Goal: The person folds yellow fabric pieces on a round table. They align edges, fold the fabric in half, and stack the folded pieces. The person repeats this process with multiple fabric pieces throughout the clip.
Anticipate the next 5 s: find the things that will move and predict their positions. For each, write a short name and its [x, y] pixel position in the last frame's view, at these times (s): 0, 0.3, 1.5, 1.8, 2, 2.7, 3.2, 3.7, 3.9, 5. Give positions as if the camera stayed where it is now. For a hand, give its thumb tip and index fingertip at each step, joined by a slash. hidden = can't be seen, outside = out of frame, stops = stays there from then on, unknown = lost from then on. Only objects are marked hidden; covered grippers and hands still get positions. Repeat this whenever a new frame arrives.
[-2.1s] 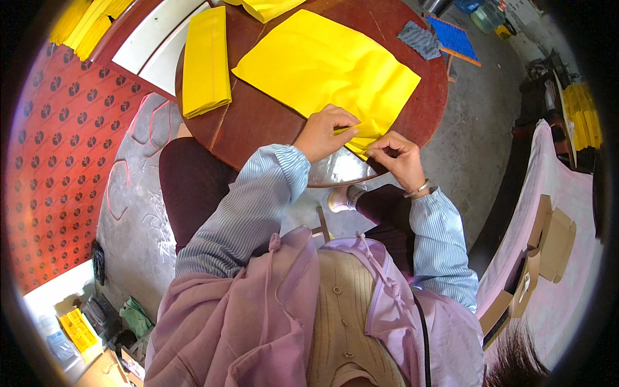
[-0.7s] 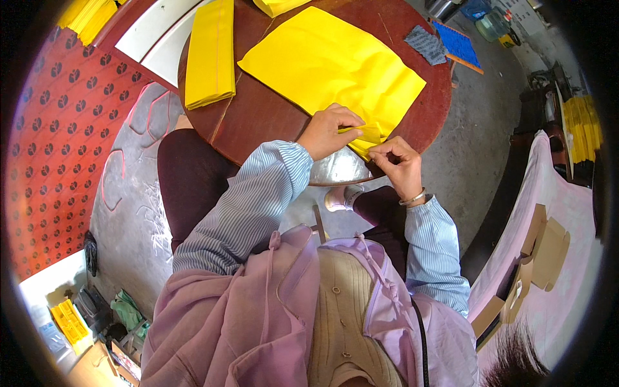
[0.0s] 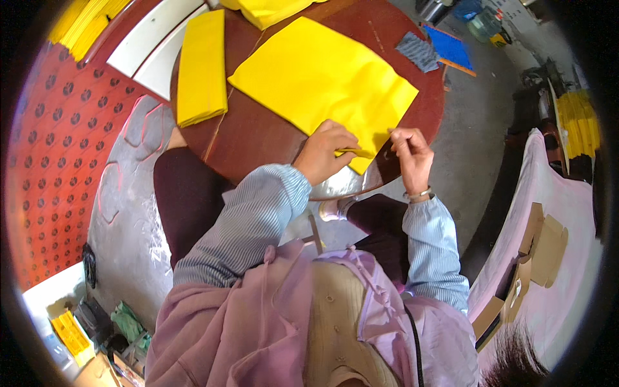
yellow fabric sheet: [322, 83] [323, 84] [323, 84] [323, 85] [323, 84] [324, 83] [324, 80] [337, 85] [343, 99] [339, 98]
stack of flat yellow fabric sheets: [322, 85] [322, 85] [322, 85] [322, 85] [322, 85] [322, 85] [322, 85] [337, 87] [343, 100] [340, 98]
left hand: [351, 156]/[353, 146] [352, 157]/[354, 150] [351, 150]/[350, 140] [349, 151]/[350, 142] [345, 157]/[352, 144] [350, 156]/[353, 145] [356, 156]/[357, 148] [278, 87]/[264, 55] [301, 115]/[306, 83] [273, 93]/[275, 68]
right hand: [392, 135]/[391, 132] [421, 78]/[426, 68] [370, 170]/[367, 161] [369, 165]/[368, 160] [369, 163]/[369, 160] [377, 162]/[380, 146] [369, 161]/[370, 144] [371, 163]/[372, 153] [392, 168]/[395, 160] [408, 134]/[408, 133]

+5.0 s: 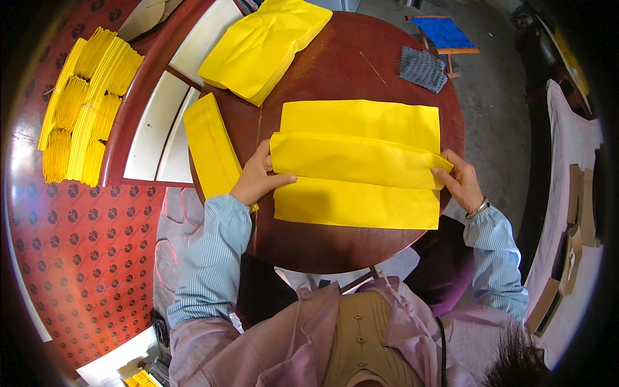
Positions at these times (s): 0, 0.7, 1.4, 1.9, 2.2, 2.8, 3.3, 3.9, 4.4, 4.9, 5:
yellow fabric sheet: [358, 157] [358, 162] [359, 165] [360, 164] [360, 160] [360, 157] [357, 155] [360, 157] [355, 151] [346, 192] [350, 193]
left hand: [293, 174]/[286, 143] [293, 168]/[260, 134] [297, 172]/[265, 133] [295, 164]/[269, 132] [308, 166]/[318, 144] [336, 162]/[348, 139] [358, 165]/[349, 133] [330, 159]/[307, 129] [347, 161]/[342, 151] [330, 174]/[346, 161] [333, 172]/[350, 163]
right hand: [435, 169]/[435, 165] [435, 159]/[444, 145] [433, 164]/[441, 145] [431, 161]/[436, 140] [431, 157]/[434, 137] [432, 153]/[436, 133] [365, 169]/[360, 142] [405, 173]/[417, 147] [399, 171]/[412, 145] [400, 165]/[417, 112] [401, 168]/[415, 114]

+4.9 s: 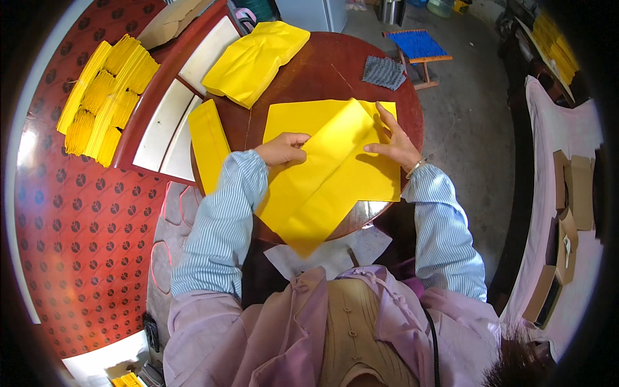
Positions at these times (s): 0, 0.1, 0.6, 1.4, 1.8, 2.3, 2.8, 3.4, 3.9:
yellow fabric sheet: [317, 174] [321, 175] [330, 181] [332, 169] [332, 171] [333, 172] [329, 157] stops
left hand: [303, 159]/[318, 149] [305, 157]/[321, 150] [297, 161]/[300, 151] [322, 186]/[327, 157] [327, 189]/[332, 159] [302, 191]/[314, 173] [271, 188]/[270, 167] [278, 182]/[257, 163] [277, 183]/[260, 169]
right hand: [362, 148]/[375, 106] [362, 150]/[375, 107] [376, 159]/[389, 132] [405, 176]/[401, 153] [387, 174]/[383, 155] [391, 181]/[383, 166] [398, 156]/[397, 154] [397, 149]/[402, 139] [397, 150]/[406, 132]

